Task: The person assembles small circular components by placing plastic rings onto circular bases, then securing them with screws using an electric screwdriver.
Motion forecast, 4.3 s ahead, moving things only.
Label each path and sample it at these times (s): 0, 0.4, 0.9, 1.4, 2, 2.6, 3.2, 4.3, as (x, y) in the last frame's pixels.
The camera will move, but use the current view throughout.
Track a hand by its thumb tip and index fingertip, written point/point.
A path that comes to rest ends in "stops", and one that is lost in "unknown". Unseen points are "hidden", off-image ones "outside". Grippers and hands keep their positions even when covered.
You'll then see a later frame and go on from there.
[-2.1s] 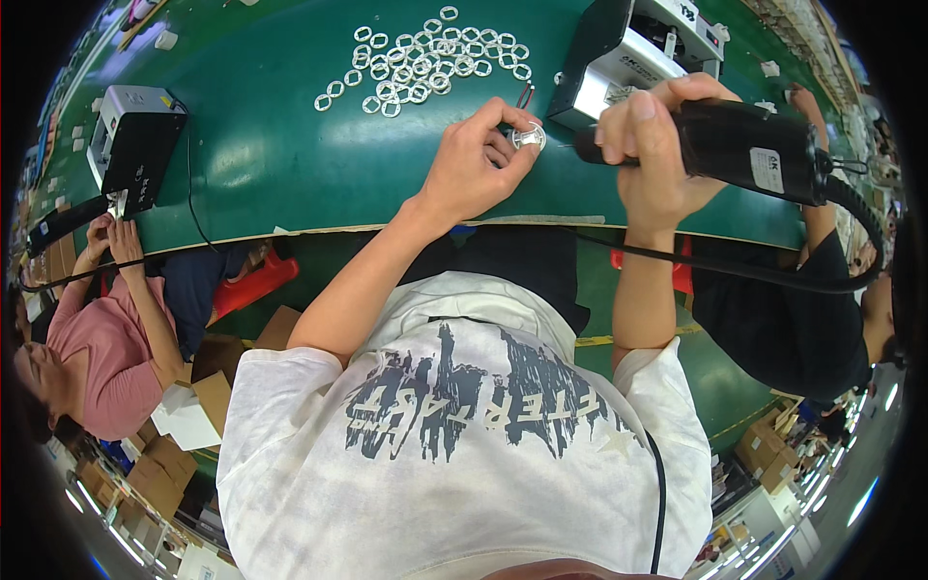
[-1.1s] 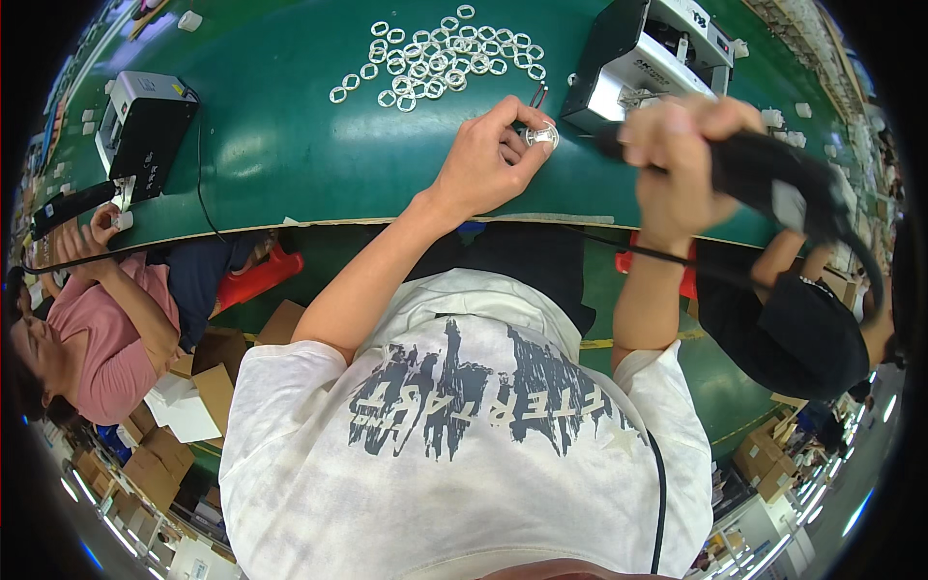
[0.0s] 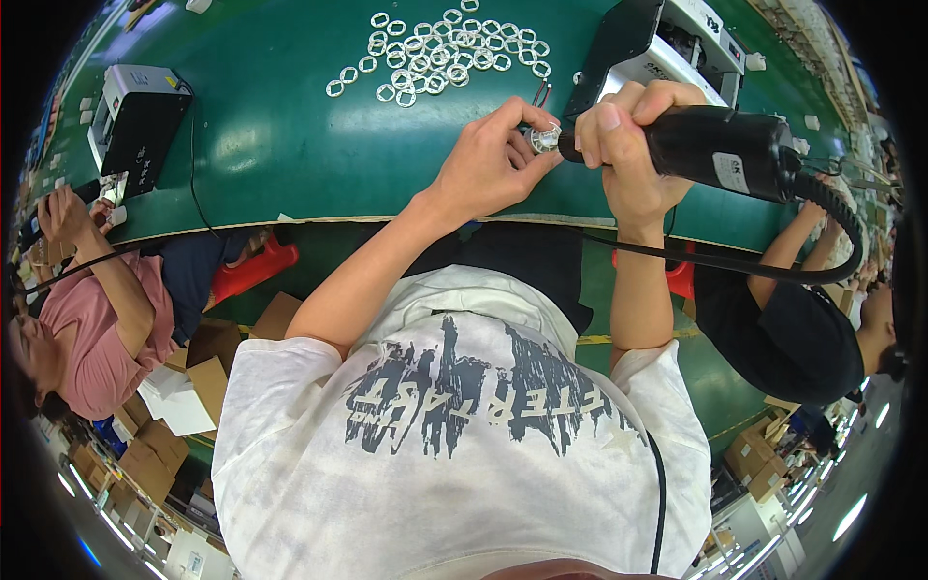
black electric screwdriver: (693, 145) (706, 151) (769, 177) (697, 145) (682, 129) (704, 140) stops
white circular base with wires: (544, 136) (551, 142) (559, 144) (544, 138) (536, 133) (463, 12) outside outside
white circular base with wires: hidden hidden hidden hidden hidden outside hidden (497, 154)
left hand: (554, 159)/(543, 130) (553, 158)/(539, 129) (553, 158)/(540, 128) (556, 159)/(546, 121) (556, 157)/(543, 116) (496, 54)/(470, 16) outside (520, 167)/(516, 139)
right hand: (603, 103)/(643, 99) (622, 108)/(661, 101) (720, 121)/(752, 118) (612, 96)/(644, 85) (598, 93)/(633, 80) (601, 181)/(637, 175) (481, 88)/(480, 75) (549, 141)/(554, 123)

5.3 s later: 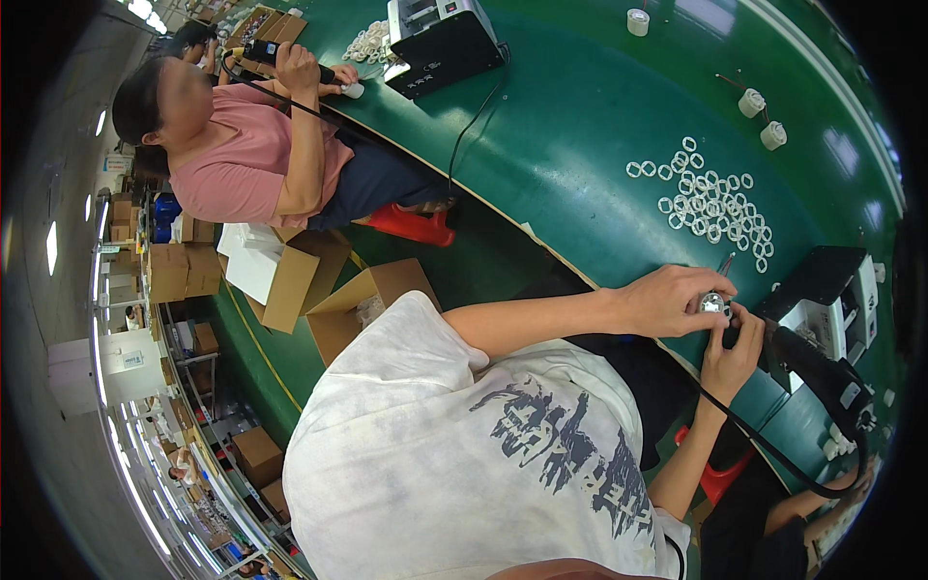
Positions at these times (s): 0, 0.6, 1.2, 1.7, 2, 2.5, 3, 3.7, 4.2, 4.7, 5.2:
black electric screwdriver: (818, 371) (818, 371) (818, 371) (818, 371) (818, 371) (818, 371) (818, 371) (818, 409) (843, 441) (832, 403) (827, 370)
white circular base with wires: (712, 303) (713, 300) (712, 301) (713, 301) (712, 296) (713, 301) (711, 297) (733, 312) stops
white plastic ring: (728, 309) (725, 313) (720, 314) (727, 317) (714, 293) (716, 301) (713, 297) (733, 309) stops
left hand: (719, 316)/(727, 294) (714, 325)/(724, 287) (704, 318)/(720, 277) (704, 318)/(720, 275) (704, 306)/(719, 271) (710, 313)/(718, 294) (713, 314)/(718, 293) (733, 324)/(737, 306) (723, 317)/(725, 302) (728, 320)/(734, 302) (727, 323)/(735, 303)
right hand: (720, 315)/(734, 305) (722, 322)/(736, 309) (711, 325)/(731, 312) (716, 320)/(732, 315) (709, 302)/(726, 287) (716, 308)/(730, 302) (815, 392)/(834, 429) (815, 382)/(835, 368) (849, 384)/(863, 395) (817, 345)/(839, 347) (802, 311)/(823, 314)

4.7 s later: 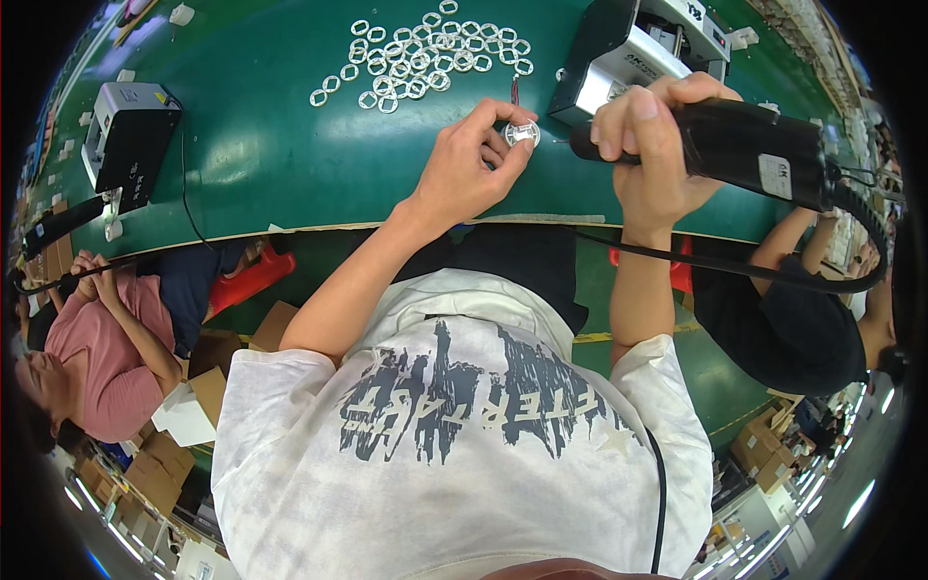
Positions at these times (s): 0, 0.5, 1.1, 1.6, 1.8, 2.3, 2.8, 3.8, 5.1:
black electric screwdriver: (721, 145) (676, 110) (654, 93) (677, 145) (776, 207) (730, 164) (662, 122) (759, 160) (636, 133)
white circular base with wires: (522, 133) (514, 132) (508, 134) (524, 144) (514, 137) (519, 134) (511, 133) (514, 142) (498, 141)
white plastic ring: (522, 132) (514, 130) (507, 132) (523, 144) (513, 135) (519, 134) (511, 133) (513, 141) (499, 139)
left hand: (529, 145)/(523, 124) (531, 148)/(525, 125) (532, 150)/(523, 129) (541, 162)/(534, 141) (533, 153)/(523, 133) (533, 157)/(518, 128) (535, 160)/(523, 127) (533, 160)/(521, 130) (541, 164)/(528, 128)
right hand: (636, 94)/(674, 75) (579, 73)/(614, 54) (548, 80)/(578, 61) (593, 114)/(627, 76) (722, 133)/(761, 139) (666, 115)/(708, 96) (567, 94)/(611, 77) (703, 104)/(739, 97) (543, 111)/(585, 101)

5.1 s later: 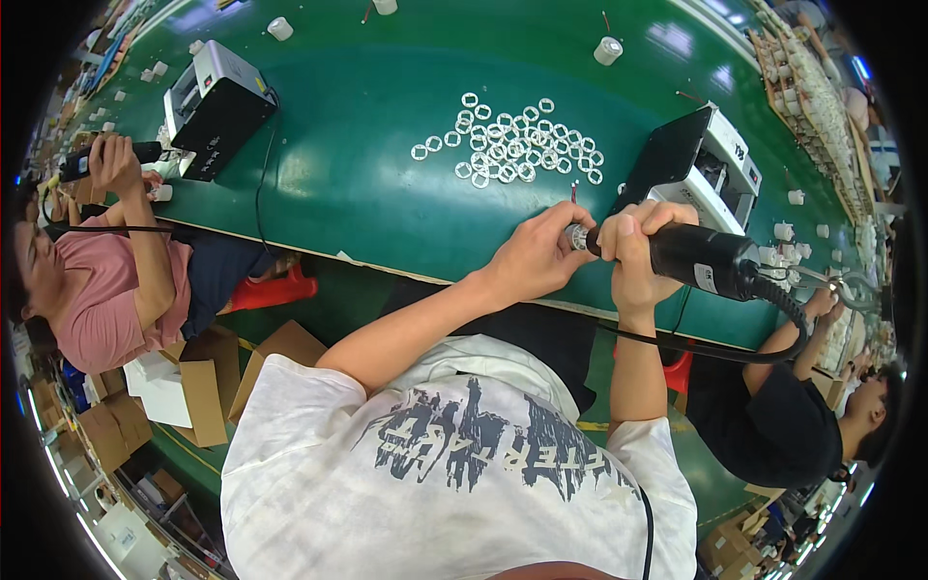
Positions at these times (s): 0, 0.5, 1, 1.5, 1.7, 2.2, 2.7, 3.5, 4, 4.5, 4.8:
black electric screwdriver: (682, 254) (718, 271) (714, 253) stops
white circular base with wires: (576, 236) (565, 227) (500, 66) (469, 4) (456, 4) (450, 32) (450, 32) (450, 32) (450, 32) (450, 32) hidden
white circular base with wires: (608, 51) (608, 51) (608, 51) (608, 51) (608, 51) (649, 64) (619, 107) (522, 242) (531, 242) (546, 242) (543, 241)
white plastic ring: (577, 235) (567, 226) (500, 64) (467, 0) (457, 2) (452, 28) (452, 28) (452, 28) (452, 28) (452, 28) hidden
white plastic ring: hidden hidden hidden (525, 176) (522, 175) hidden hidden hidden (581, 230) (579, 236) (577, 240)
left hand: (588, 256)/(585, 223) (594, 231)/(585, 195) (510, 86)/(505, 51) (495, 43)/(499, 11) (510, 40)/(514, 7) (658, 92)/(645, 56) (665, 94)/(666, 73) (548, 246)/(553, 220) (563, 239)/(565, 223) (569, 260)/(568, 219) (554, 259)/(551, 216)
right hand: (612, 219)/(645, 218) (680, 257)/(723, 246) (536, 205)/(541, 187) (522, 185)/(523, 171) (528, 182)/(528, 173) (539, 177)/(542, 172) (539, 187)/(546, 170) (569, 217)/(575, 210) (575, 235)/(583, 221) (579, 237)/(586, 221) (573, 247)/(586, 232)

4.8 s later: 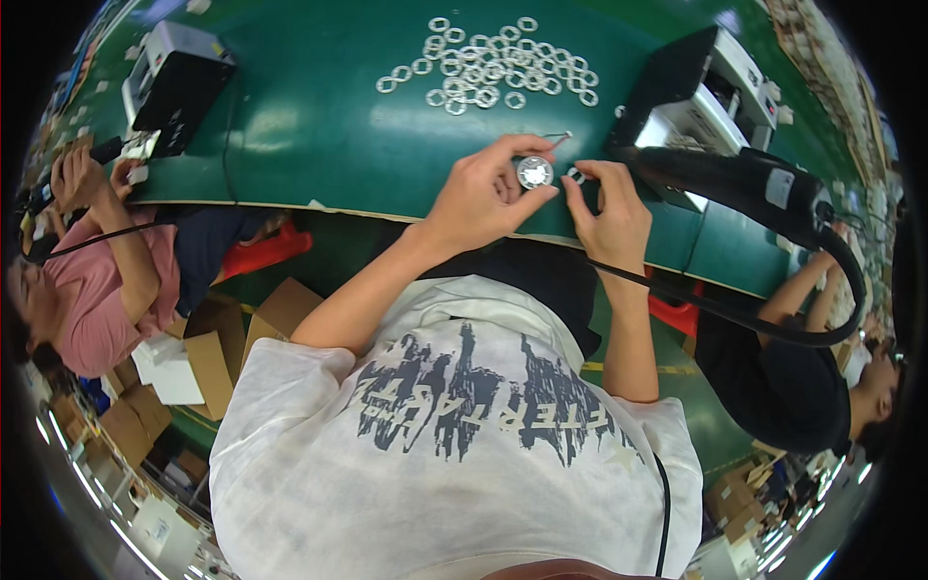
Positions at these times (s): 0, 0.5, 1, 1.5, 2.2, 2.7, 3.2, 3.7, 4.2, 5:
black electric screwdriver: (740, 184) (740, 184) (740, 184) (740, 184) (740, 184) (740, 184) (740, 184) (742, 188) (797, 243) (723, 188)
white circular base with wires: (534, 173) (545, 165) (550, 163) (548, 162) (544, 162) (548, 163) (548, 162) (548, 162) (584, 169) (581, 167)
white plastic ring: (576, 174) (575, 176) (583, 173) (582, 176) (547, 153) (549, 162) (546, 160) (545, 158) (575, 164) (578, 166)
left hand: (549, 195)/(544, 148) (554, 187)/(546, 139) (555, 184)/(551, 139) (556, 185)/(552, 141) (546, 174)/(550, 126) (551, 181)/(545, 150) (546, 174)/(546, 156) (545, 171)/(544, 154) (573, 176)/(575, 161) (581, 182)/(582, 162)
right hand: (571, 182)/(584, 165) (579, 183)/(583, 168) (575, 184)/(593, 158) (577, 188)/(595, 167) (548, 164)/(553, 145) (571, 181)/(574, 155) (574, 190)/(572, 153) (685, 149)/(762, 139) (780, 180)/(803, 183) (650, 142)/(684, 131)

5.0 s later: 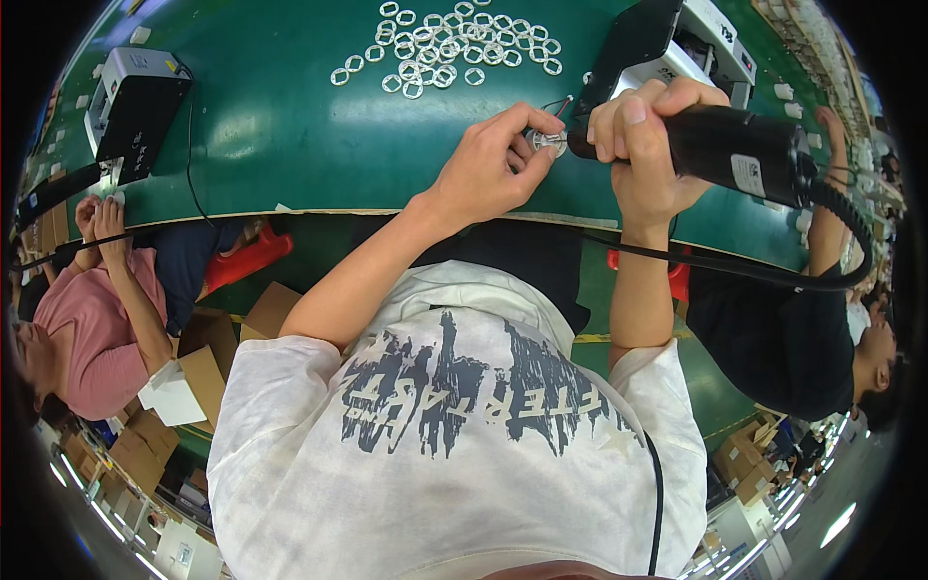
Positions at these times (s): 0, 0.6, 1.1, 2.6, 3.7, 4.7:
black electric screwdriver: (703, 148) (774, 226) (762, 191) (778, 196) (701, 164) (731, 168)
left hand: (552, 155)/(551, 133) (551, 151)/(550, 133) (556, 164)/(554, 136) (552, 166)/(550, 135) (561, 167)/(557, 130) (547, 170)/(531, 120)
right hand: (618, 105)/(655, 90) (734, 156)/(773, 159) (719, 140)/(750, 132) (754, 144)/(787, 147) (634, 118)/(668, 103) (629, 179)/(686, 189)

